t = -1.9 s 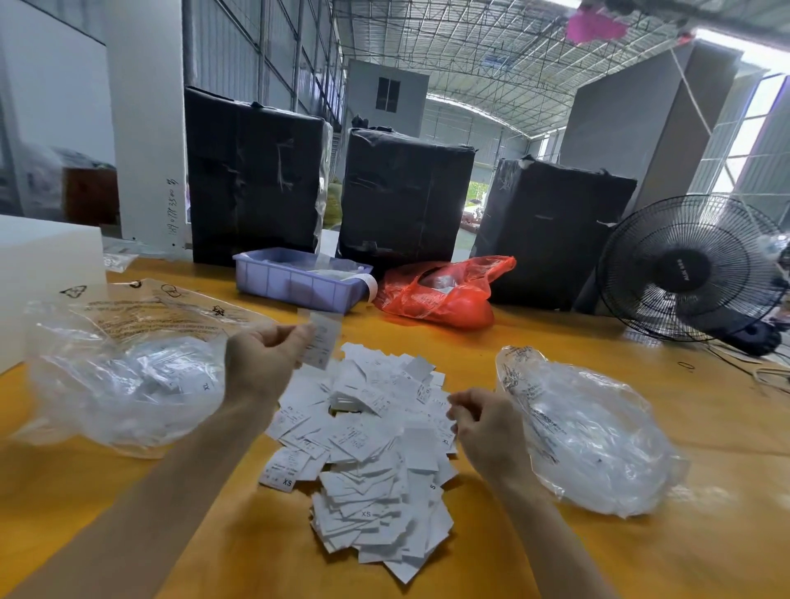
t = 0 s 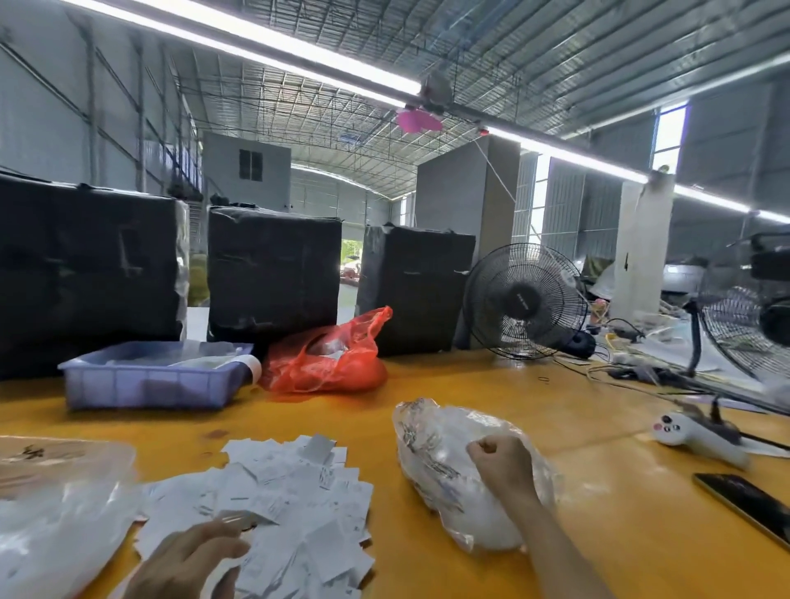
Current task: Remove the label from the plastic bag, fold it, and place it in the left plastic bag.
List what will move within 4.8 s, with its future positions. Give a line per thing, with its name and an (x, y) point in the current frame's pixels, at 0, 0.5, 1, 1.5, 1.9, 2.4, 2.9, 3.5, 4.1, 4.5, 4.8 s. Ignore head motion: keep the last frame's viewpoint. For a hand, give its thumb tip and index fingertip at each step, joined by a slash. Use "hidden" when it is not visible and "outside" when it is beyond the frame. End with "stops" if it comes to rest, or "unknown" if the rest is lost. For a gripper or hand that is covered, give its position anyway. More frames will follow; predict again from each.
small clear plastic sleeve: hidden (239, 526) (241, 522) (266, 522) (268, 525) (262, 546) (249, 529) (260, 529) (264, 541) (265, 537) (255, 541)
white printed label: hidden hidden hidden hidden hidden hidden hidden (331, 495) (307, 516) (318, 488) (285, 501)
right hand: (476, 451)/(483, 467) (268, 533)/(279, 513) (256, 578)/(256, 517) (274, 515)/(271, 519) (269, 515)/(267, 529) (267, 533)/(286, 544) (304, 535)/(317, 493) (336, 480)/(328, 491) (312, 507)/(293, 503) (312, 490)/(313, 450) (272, 529)/(265, 528)

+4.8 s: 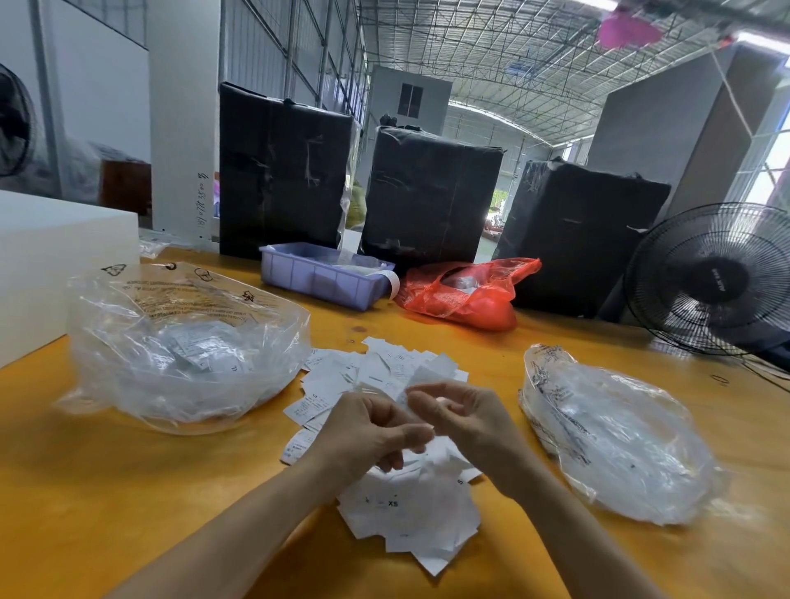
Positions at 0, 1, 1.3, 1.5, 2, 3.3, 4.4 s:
small clear plastic sleeve: (393, 408) (398, 409) (407, 423) (409, 424) (410, 423) (401, 412) (405, 415)
white printed label: (422, 385) (448, 386) (449, 375) (443, 382) (439, 381) (448, 380) (438, 384)
left hand: (434, 431)/(423, 437) (401, 390)/(400, 391) (414, 404)/(415, 405) (416, 405)/(415, 406) (420, 410)/(422, 410) (405, 388)/(409, 403) (412, 390)/(417, 405)
right hand: (409, 402)/(401, 401) (439, 387)/(443, 363) (440, 377)/(437, 367) (428, 383)/(430, 373) (424, 381)/(425, 374) (435, 376)/(435, 373) (423, 385)/(427, 383)

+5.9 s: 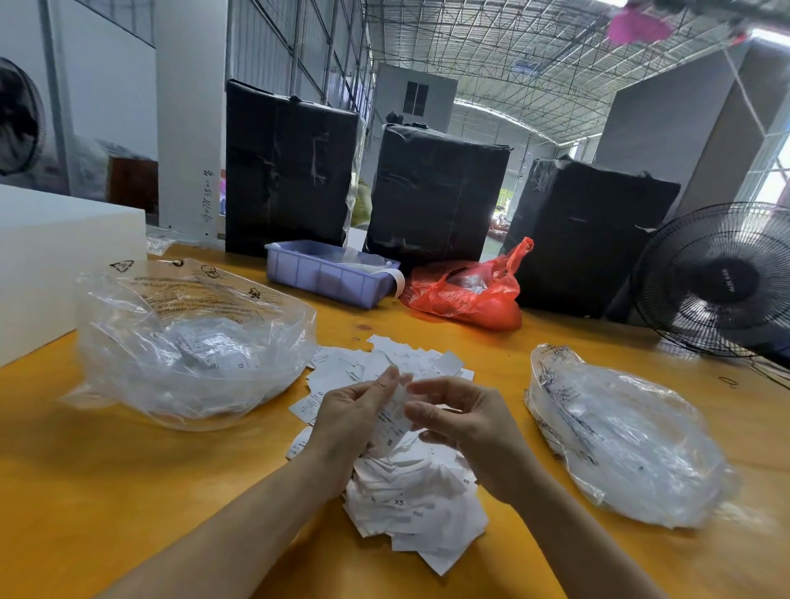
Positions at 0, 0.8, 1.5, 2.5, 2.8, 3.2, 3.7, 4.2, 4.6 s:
small clear plastic sleeve: (390, 417) (381, 362) hidden hidden hidden hidden hidden hidden hidden
white printed label: (390, 422) (381, 362) hidden hidden hidden hidden hidden hidden hidden
small clear plastic sleeve: hidden hidden hidden (413, 431) (415, 400) (377, 392) (380, 390) (400, 403) (401, 410)
left hand: (400, 366)/(418, 381) (365, 363)/(370, 362) (256, 336)/(203, 299) (436, 398)/(426, 402) (396, 393)/(390, 375) (366, 369)/(365, 368) (376, 378)/(367, 369) (396, 390)/(391, 385) (411, 412)/(400, 393)
right hand: (407, 410)/(402, 392) (509, 361)/(507, 351) (600, 437)/(605, 441) (412, 408)/(415, 418) (452, 394)/(445, 396) (358, 449)/(378, 427) (387, 458)/(404, 426) (448, 381)/(442, 380) (433, 379)/(430, 376)

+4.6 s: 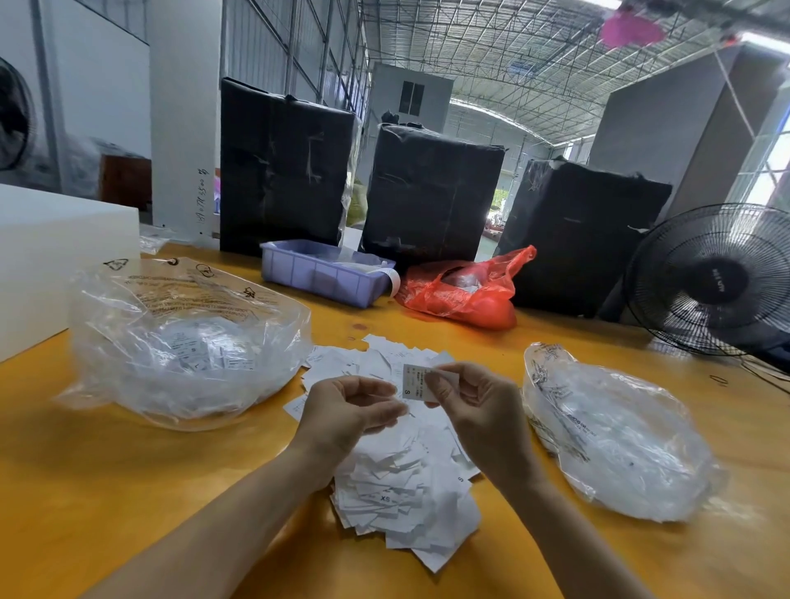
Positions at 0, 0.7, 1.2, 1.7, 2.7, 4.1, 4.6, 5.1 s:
small clear plastic sleeve: (396, 409) (397, 406) (397, 414) (392, 419) (373, 420) hidden hidden hidden
white printed label: (423, 383) (418, 392) (411, 413) (401, 418) (373, 421) hidden hidden hidden
left hand: (405, 411)/(395, 392) (403, 405)/(391, 386) (399, 393)/(399, 393) (403, 386)/(404, 397) (396, 373)/(396, 382) unknown
right hand: (428, 378)/(424, 374) (421, 388)/(415, 386) (404, 411)/(412, 392) (404, 397)/(420, 356) (386, 409)/(387, 394) (587, 430)/(590, 437) (606, 426)/(611, 412) (587, 382)/(601, 369)

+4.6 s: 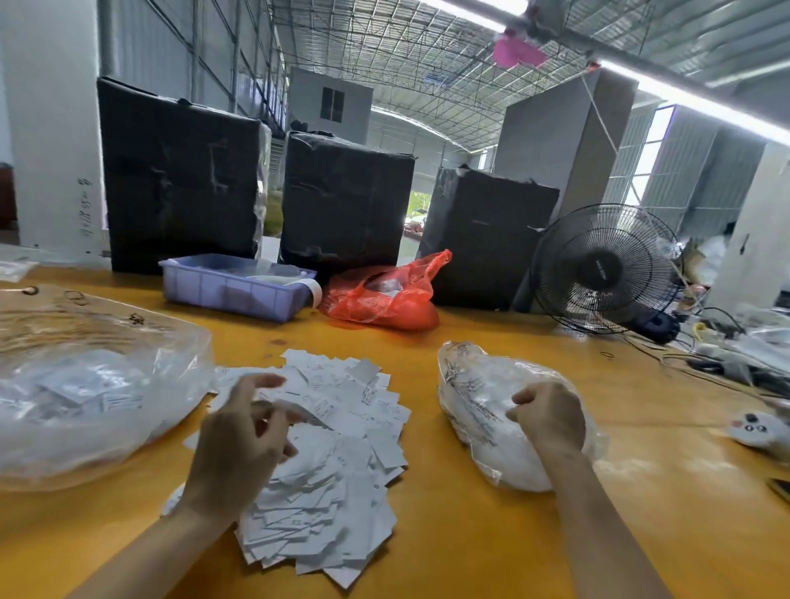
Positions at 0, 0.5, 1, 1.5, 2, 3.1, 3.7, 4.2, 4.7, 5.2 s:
small clear plastic sleeve: hidden (491, 369) (329, 416) (304, 419) (306, 411) (270, 396) (302, 412) (320, 429) stops
white printed label: hidden hidden hidden hidden hidden hidden (350, 412) (341, 396) (339, 401) (338, 406)
left hand: (279, 407)/(283, 379) (294, 420)/(303, 403) (343, 427)/(331, 404) (332, 438)/(321, 427) (277, 382)/(263, 382) (253, 380)/(246, 383) (292, 392)/(296, 400) (318, 412)/(322, 418) stops
right hand: (511, 411)/(514, 398) (490, 373)/(501, 360) (328, 430)/(321, 402) (320, 421)/(322, 425) (336, 406)/(334, 406) (297, 452)/(291, 457) (355, 399)/(347, 394) (347, 380)/(338, 371) (343, 385)/(332, 376) (342, 389)/(330, 382)

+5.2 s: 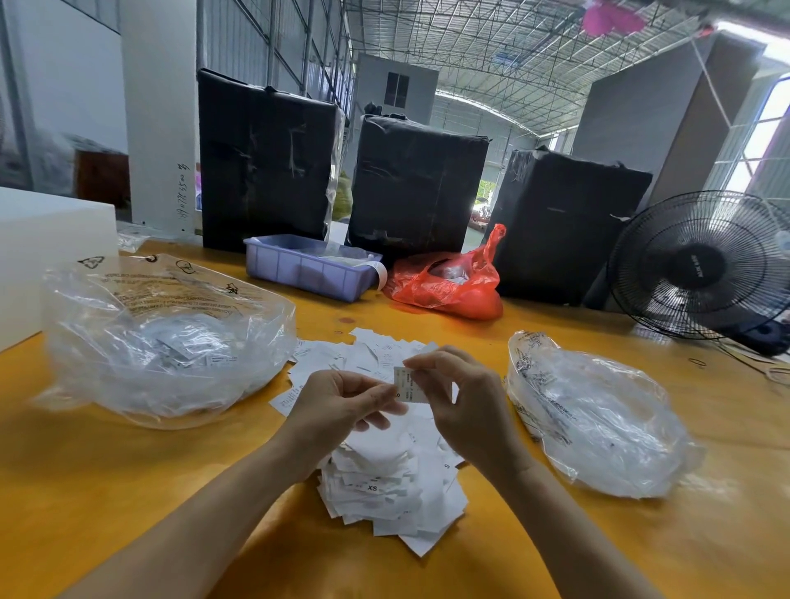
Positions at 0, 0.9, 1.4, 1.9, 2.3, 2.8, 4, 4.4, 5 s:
small clear plastic sleeve: (395, 404) (394, 401) (394, 394) (387, 397) (382, 400) (369, 400) (354, 336) hidden hidden
white printed label: (413, 384) (429, 369) (443, 359) (419, 379) (407, 396) (394, 392) (354, 336) hidden hidden
left hand: (396, 385)/(400, 391) (394, 385)/(398, 393) (392, 386)/(383, 372) (394, 389)/(386, 373) (385, 384)/(383, 374) (378, 371)/(384, 381) (340, 343)/(343, 342) unknown
right hand: (418, 368)/(407, 360) (414, 371)/(412, 368) (421, 361)/(427, 354) (396, 381)/(403, 377) (399, 390)/(396, 389) (405, 380)/(396, 362) (428, 366)/(430, 362) (597, 397)/(592, 386) (597, 414)/(602, 419)

